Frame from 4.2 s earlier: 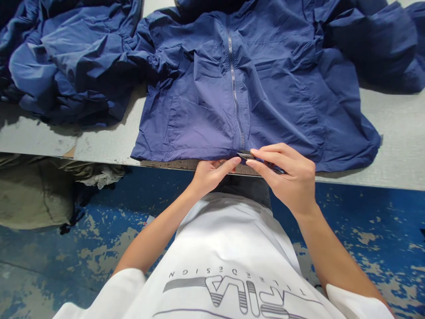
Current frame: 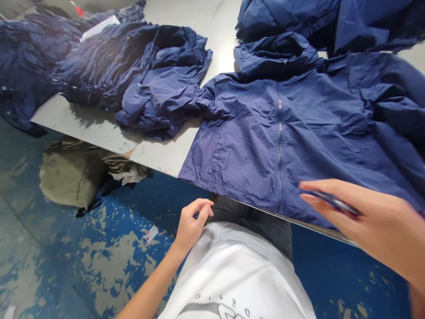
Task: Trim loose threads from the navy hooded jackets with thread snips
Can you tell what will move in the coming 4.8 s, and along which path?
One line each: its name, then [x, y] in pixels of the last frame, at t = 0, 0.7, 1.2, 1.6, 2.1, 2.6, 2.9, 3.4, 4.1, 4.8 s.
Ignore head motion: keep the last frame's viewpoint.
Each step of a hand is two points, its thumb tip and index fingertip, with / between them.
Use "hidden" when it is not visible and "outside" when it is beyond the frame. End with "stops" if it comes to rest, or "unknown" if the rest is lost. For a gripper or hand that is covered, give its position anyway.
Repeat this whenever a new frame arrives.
black thread snips: [330, 201] [254, 192] [258, 189] [239, 181] [240, 178] [243, 176] [242, 180] [241, 181] [247, 179] [241, 182]
left hand: [209, 204]/[213, 204] [213, 181]/[206, 194] [225, 181]/[212, 199] [231, 180]/[222, 193] [234, 182]/[224, 195] [234, 183]/[224, 197] [233, 184]/[224, 196] [234, 185]/[226, 197] stops
right hand: [315, 209]/[310, 194] [251, 192]/[243, 183] [254, 187]/[250, 174] [239, 186]/[239, 173] [241, 184]/[238, 171] [246, 182]/[241, 171] [244, 186]/[239, 174] [243, 186]/[237, 174] [250, 184]/[244, 173] [243, 187]/[238, 174]

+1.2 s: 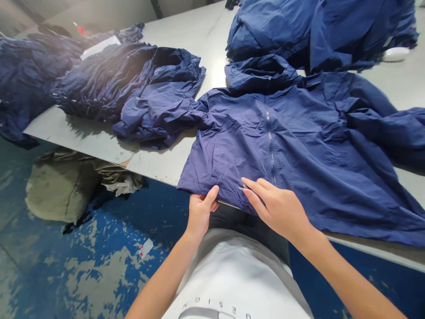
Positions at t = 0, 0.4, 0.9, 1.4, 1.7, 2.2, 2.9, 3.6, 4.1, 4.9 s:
black thread snips: [250, 192] [232, 186] [232, 183] [235, 181] [234, 184] [233, 186] [239, 183] [233, 186] [235, 185] [240, 186]
left hand: [219, 186]/[207, 204] [224, 185]/[217, 198] [227, 187]/[219, 199] [227, 188]/[219, 202] [226, 189]/[219, 200] [228, 189]/[221, 202] [229, 192]/[219, 205] [229, 192]/[221, 203] [229, 192]/[222, 202] [228, 189]/[217, 204]
right hand: [246, 191]/[242, 179] [232, 190]/[231, 178] [233, 188]/[231, 176] [238, 186]/[233, 176] [237, 190]/[232, 179] [235, 190]/[230, 179] [242, 188]/[236, 178] [236, 191]/[230, 179] [236, 191]/[231, 179] [242, 191]/[238, 179]

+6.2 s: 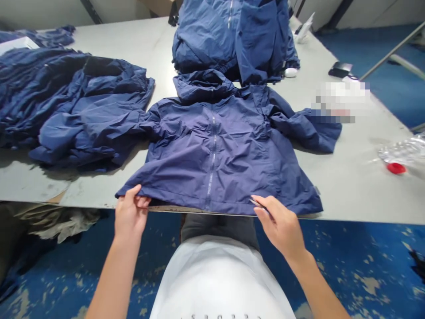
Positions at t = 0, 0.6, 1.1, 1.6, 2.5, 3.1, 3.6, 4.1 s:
black thread snips: [262, 207] [312, 215] [316, 219] [325, 222] [271, 210] [277, 207] [340, 215] [338, 206]
left hand: [144, 186]/[132, 199] [101, 204]/[105, 203] [264, 208]/[263, 206] [260, 199]/[259, 201] [258, 196]/[258, 200] [259, 195]/[259, 198] [209, 213]/[210, 228] [215, 203]/[229, 235]
right hand: [256, 208]/[251, 199] [297, 208]/[293, 201] [302, 209]/[297, 204] [310, 210]/[306, 203] [265, 208]/[265, 200] [271, 207]/[269, 198] [321, 204]/[321, 204] [326, 197]/[317, 197]

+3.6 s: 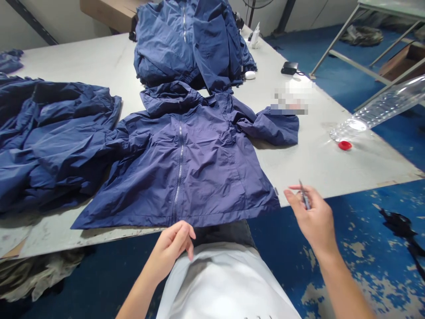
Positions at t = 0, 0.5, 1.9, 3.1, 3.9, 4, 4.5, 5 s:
navy hooded zip jacket: [183, 153] [183, 153] [183, 153] [179, 156] [173, 161] [176, 155] [183, 153] [178, 156]
black thread snips: [305, 197] [303, 189] [251, 165] [279, 212] [298, 160] [278, 145] [264, 152] [258, 148]
left hand: [189, 223]/[194, 237] [199, 210]/[217, 239] [146, 184]/[150, 171] [112, 253]/[109, 230] [89, 206]/[96, 207] [102, 186]/[108, 189] [165, 193]/[173, 182] [189, 253]/[205, 242]
right hand: [288, 190]/[290, 190] [292, 182]/[287, 184] [242, 158]/[235, 164] [268, 213]/[266, 199] [274, 161]/[279, 161] [260, 148]/[268, 151] [251, 155]/[256, 154] [244, 147]/[252, 148]

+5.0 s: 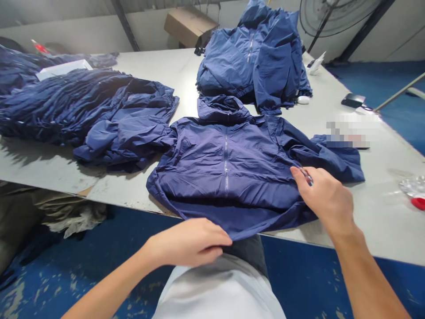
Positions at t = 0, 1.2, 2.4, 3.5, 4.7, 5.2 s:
black thread snips: [306, 175] [237, 183] [237, 193] [231, 194] stops
left hand: [219, 251]/[235, 247] [219, 176]/[220, 177] [218, 182]/[217, 185] [219, 184]/[216, 183] stops
right hand: [291, 170]/[298, 173] [233, 180]/[234, 178] [230, 193]/[232, 186] [234, 198]/[230, 191] [236, 198]/[230, 193] [239, 197]/[233, 192]

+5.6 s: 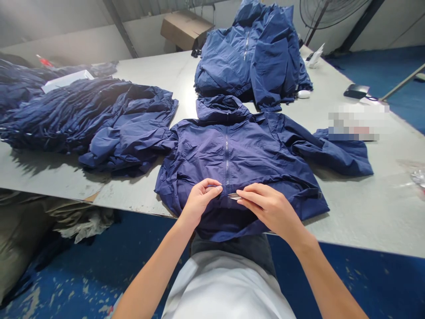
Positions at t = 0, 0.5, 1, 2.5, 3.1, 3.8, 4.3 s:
black thread snips: [237, 198] [247, 181] [256, 167] [296, 222] [321, 189] [283, 231] [312, 248]
left hand: [224, 187]/[220, 187] [224, 186]/[221, 187] [181, 189]/[183, 177] [203, 182]/[205, 175] [243, 219]/[249, 209] [226, 252]/[232, 251] [197, 230]/[202, 226]
right hand: [241, 200]/[235, 195] [246, 188]/[238, 181] [244, 170]/[253, 176] [290, 219]/[281, 217] [313, 183]/[313, 181] [282, 227]/[275, 227] [300, 237]/[295, 242]

